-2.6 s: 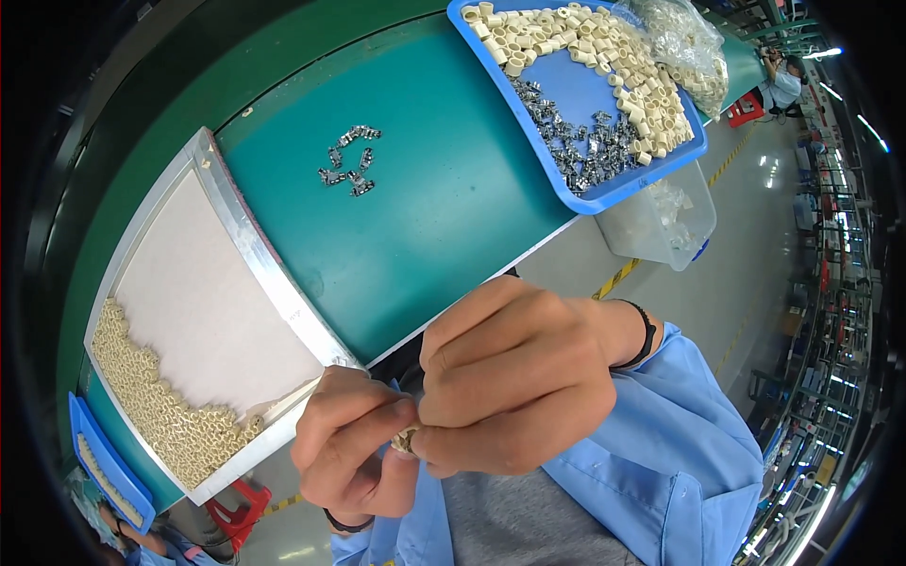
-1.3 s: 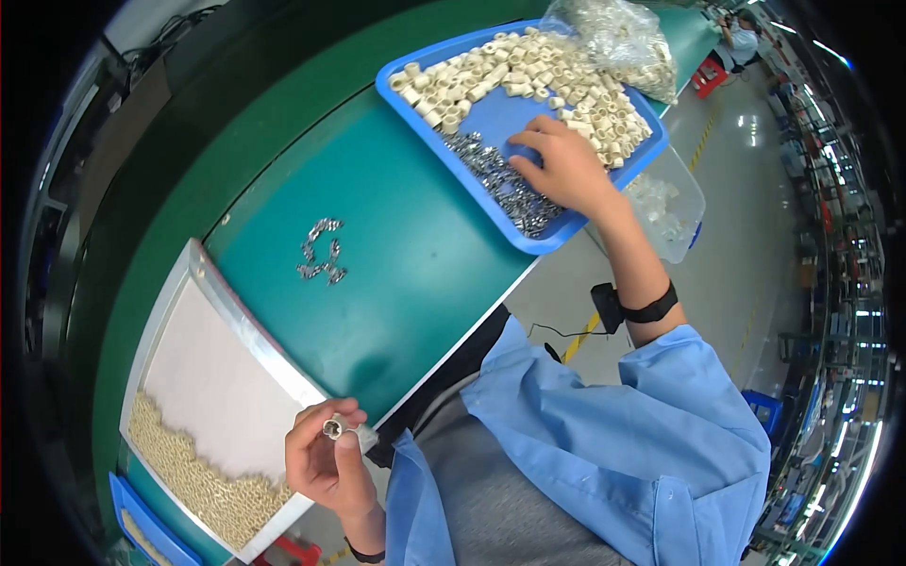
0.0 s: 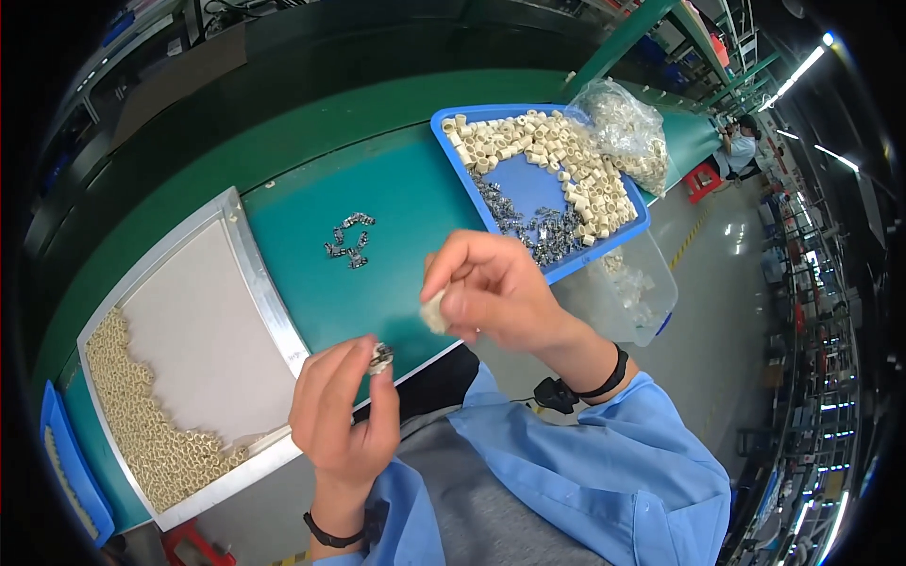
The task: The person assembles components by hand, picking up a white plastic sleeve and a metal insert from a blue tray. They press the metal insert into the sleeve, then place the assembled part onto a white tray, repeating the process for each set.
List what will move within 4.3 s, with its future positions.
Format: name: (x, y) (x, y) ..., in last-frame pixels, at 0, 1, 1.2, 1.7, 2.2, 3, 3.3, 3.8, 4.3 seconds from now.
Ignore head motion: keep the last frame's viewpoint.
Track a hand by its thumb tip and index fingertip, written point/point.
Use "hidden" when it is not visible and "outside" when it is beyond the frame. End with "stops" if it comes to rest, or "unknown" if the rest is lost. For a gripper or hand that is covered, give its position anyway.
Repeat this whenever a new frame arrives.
cream plastic socket body: (379, 362) (410, 361) (413, 377) (383, 323) (453, 68) (510, 86) stops
cream plastic sleeve: (435, 313) (426, 342) (426, 359) (407, 308) (466, 63) (512, 79) stops
small metal insert: (382, 351) (411, 357) hidden hidden hidden hidden hidden hidden hidden
left hand: (367, 365)/(361, 336) (395, 364)/(400, 336) (404, 375)/(405, 350) (378, 339)/(366, 320) (417, 88)/(417, 81) (444, 85)/(442, 75) (493, 132)/(493, 126) (152, 416)/(144, 410) (161, 373)/(150, 373)
right hand: (451, 312)/(423, 296) (410, 322)/(443, 328) (407, 329)/(443, 341) (377, 308)/(391, 305) (534, 237)/(539, 221) (532, 247)/(531, 237) (553, 234)/(553, 227) (484, 246)/(483, 233) (397, 271)/(392, 266)

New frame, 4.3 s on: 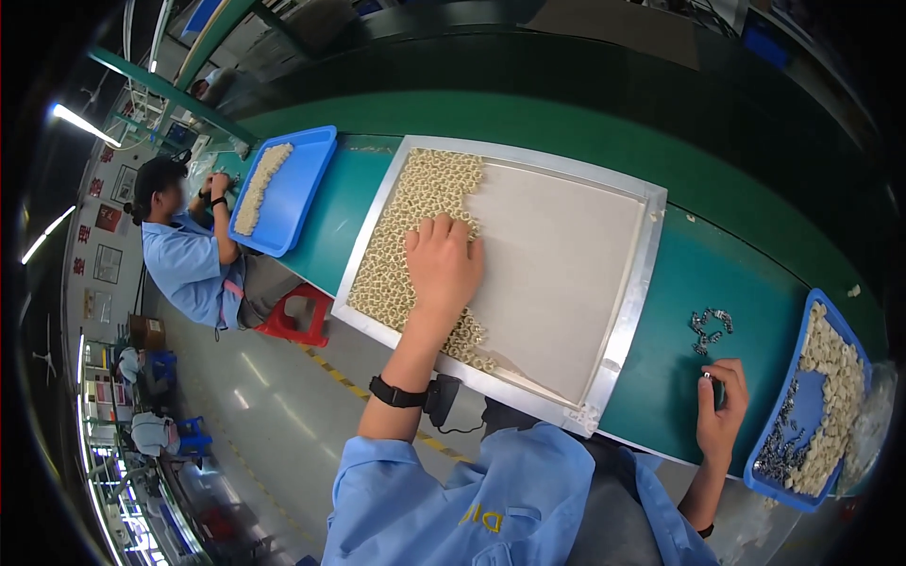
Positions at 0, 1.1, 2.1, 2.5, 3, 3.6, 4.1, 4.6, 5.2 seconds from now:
cream plastic socket body: hidden (623, 410) (619, 420) (611, 425) (612, 423) (615, 428) (617, 422) (651, 403) (680, 419)
small metal insert: (706, 375) (661, 409) (671, 428) hidden hidden hidden hidden (635, 397) (671, 417)
left hand: (475, 243)/(465, 234) (633, 424)/(648, 404) (624, 428)/(643, 404) (616, 430)/(633, 407) (616, 429)/(634, 407) (621, 437)/(635, 414) (618, 433)/(628, 393) (631, 406)/(640, 369) (664, 426)/(680, 398)
right hand: (707, 379)/(708, 372) (665, 413)/(671, 400) (678, 435)/(683, 425) (666, 452)/(677, 441) (660, 451)/(670, 440) (662, 448)/(670, 441) (652, 444)/(662, 419) (821, 419)/(826, 409) (803, 420)/(813, 396)

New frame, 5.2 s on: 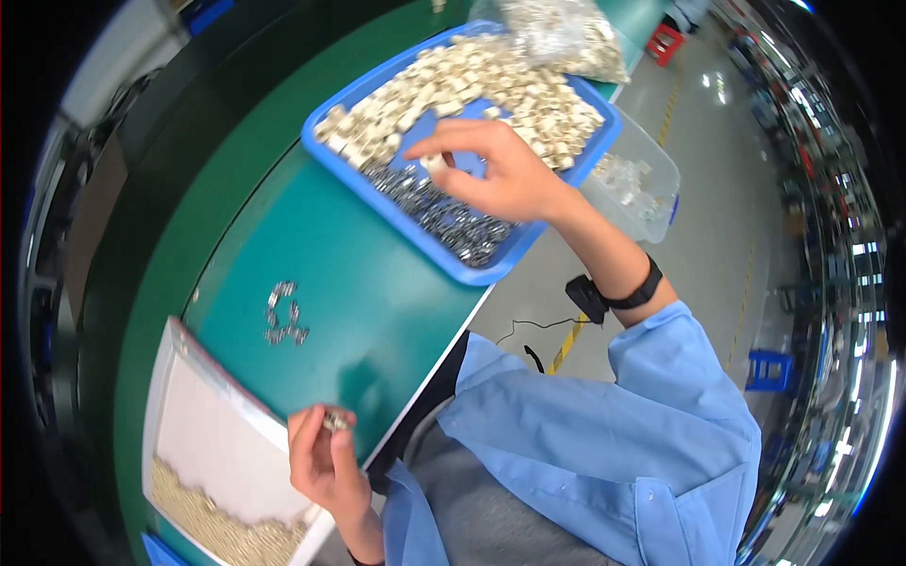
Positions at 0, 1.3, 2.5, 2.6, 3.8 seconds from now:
cream plastic socket body: (334, 422) (353, 472) (275, 315) (261, 289) (350, 57)
small metal insert: (337, 422) (350, 473) hidden hidden hidden
cream plastic sleeve: (435, 164) (352, 464) (270, 313) (255, 283) (349, 48)
left hand: (346, 431)/(318, 407) (344, 480)/(330, 457) (265, 333)/(253, 309) (251, 305)/(240, 284) (279, 121)/(271, 107)
right hand: (439, 180)/(413, 157) (360, 476)/(345, 487) (403, 268)/(401, 247) (421, 242)/(421, 221) (457, 225)/(462, 223)

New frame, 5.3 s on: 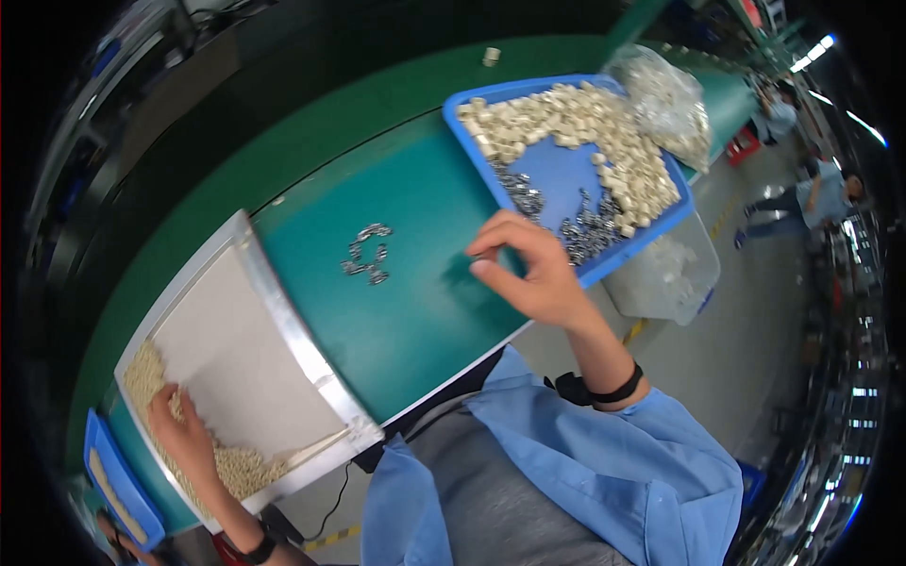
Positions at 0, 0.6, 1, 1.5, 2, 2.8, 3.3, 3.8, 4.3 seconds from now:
cream plastic socket body: hidden (377, 359) (402, 382) (403, 385) (392, 389) (386, 353) (416, 347) (386, 382) (399, 390)
small metal insert: (471, 256) (433, 327) (419, 375) (411, 376) (395, 388) (388, 351) (421, 344) (390, 379) (405, 386)
cream plastic sleeve: hidden hidden hidden hidden hidden (602, 161) (446, 323) (391, 378) (413, 379)
left hand: (181, 396)/(176, 390) (375, 370)/(367, 346) (401, 390)/(393, 358) (404, 395)/(396, 361) (395, 405)/(378, 363) (388, 360)/(379, 337) (409, 358)/(405, 328) (386, 392)/(381, 363) (395, 401)/(389, 372)
right hand: (483, 261)/(475, 252) (451, 333)/(440, 317) (432, 380)/(430, 358) (429, 386)/(430, 366) (421, 390)/(415, 368) (597, 166)/(594, 153) (450, 344)/(448, 323) (415, 386)/(404, 386) (433, 377)/(422, 378)

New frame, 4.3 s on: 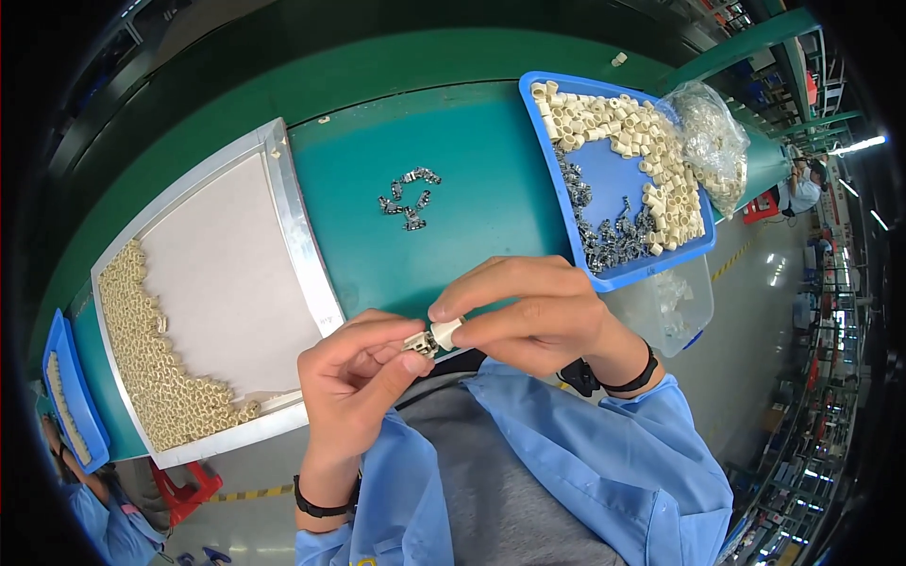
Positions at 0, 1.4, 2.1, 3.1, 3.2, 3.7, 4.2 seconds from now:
cream plastic socket body: (420, 344) (458, 340) (513, 143) (590, 162) (581, 135) (505, 47) (486, 44)
cream plastic sleeve: (446, 334) (469, 329) (538, 126) (612, 151) (607, 126) (524, 43) (501, 37)
left hand: (412, 356)/(415, 322) (456, 351)/(465, 313) (501, 152)/(502, 126) (565, 177)/(568, 155) (552, 152)/(554, 130) (499, 56)/(495, 49) (479, 49)/(481, 44)
right hand: (466, 337)/(460, 334) (504, 329)/(498, 335) (614, 226)/(614, 199) (636, 202)/(646, 168) (626, 205)/(630, 176) (576, 210)/(581, 201) (578, 198)/(581, 177)

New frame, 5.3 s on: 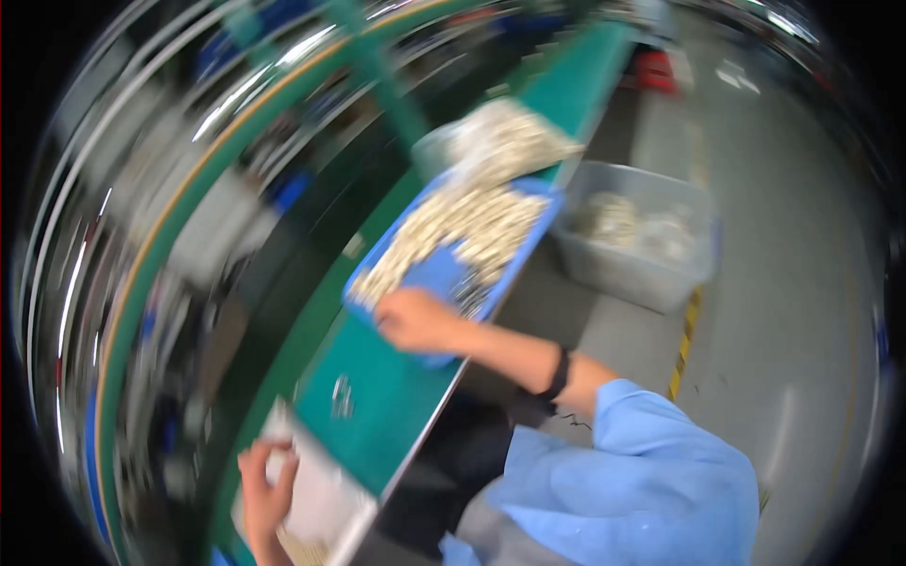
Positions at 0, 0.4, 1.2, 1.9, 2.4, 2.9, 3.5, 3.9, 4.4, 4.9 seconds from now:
cream plastic socket body: hidden hidden hidden hidden (390, 460) (396, 464) (408, 476) (399, 454) (401, 451) (394, 428)
small metal insert: hidden hidden (387, 406) (398, 404) (386, 440) (385, 455) (395, 454) (400, 454) (402, 450) (396, 424)
left hand: (294, 461)/(286, 447) outside/(291, 561) (325, 547)/(320, 546) (367, 477)/(357, 473) (392, 467)/(380, 451) (394, 474)/(387, 453) (410, 480)/(398, 459) (403, 464)/(388, 447) (405, 458)/(391, 442) (400, 435)/(385, 419)
right hand: (387, 326)/(385, 322) (374, 401)/(372, 398) (395, 403)/(388, 400) (404, 403)/(390, 402) (399, 440)/(384, 438) (398, 453)/(388, 452) (408, 461)/(394, 459) (396, 350)/(381, 345) (400, 285)/(398, 276) (380, 315)/(384, 308)

